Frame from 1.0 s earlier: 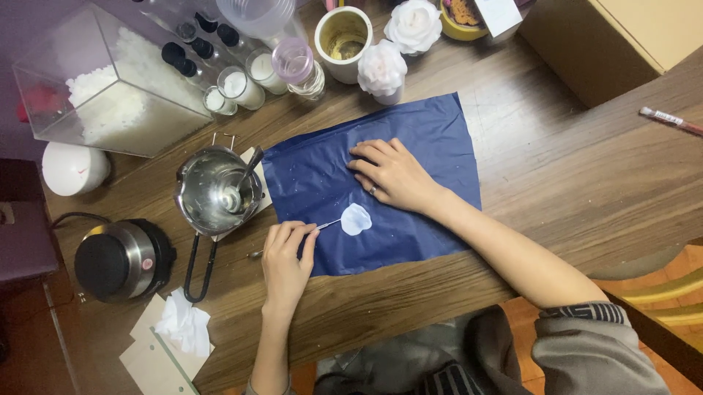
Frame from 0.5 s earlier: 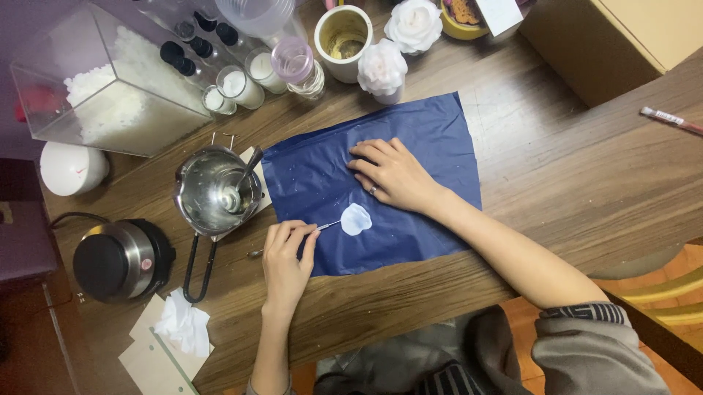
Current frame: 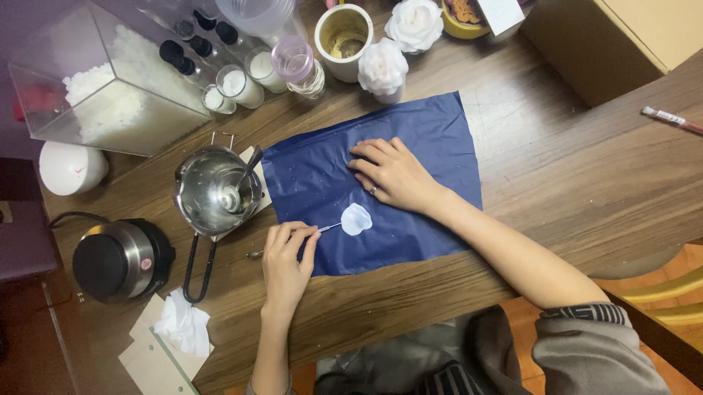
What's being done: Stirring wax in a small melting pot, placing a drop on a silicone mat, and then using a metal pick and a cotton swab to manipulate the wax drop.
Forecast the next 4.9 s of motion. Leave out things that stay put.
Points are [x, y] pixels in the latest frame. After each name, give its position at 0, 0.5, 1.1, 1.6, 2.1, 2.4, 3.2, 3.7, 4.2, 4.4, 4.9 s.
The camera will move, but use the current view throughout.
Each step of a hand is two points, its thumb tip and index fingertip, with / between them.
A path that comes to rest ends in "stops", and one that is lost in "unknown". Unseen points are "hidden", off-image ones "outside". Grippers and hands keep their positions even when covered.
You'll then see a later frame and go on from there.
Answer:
left hand: [316, 234]/[315, 233] [318, 237]/[318, 234] [323, 242]/[322, 239] [328, 240]/[326, 238] [326, 237]/[326, 235] stops

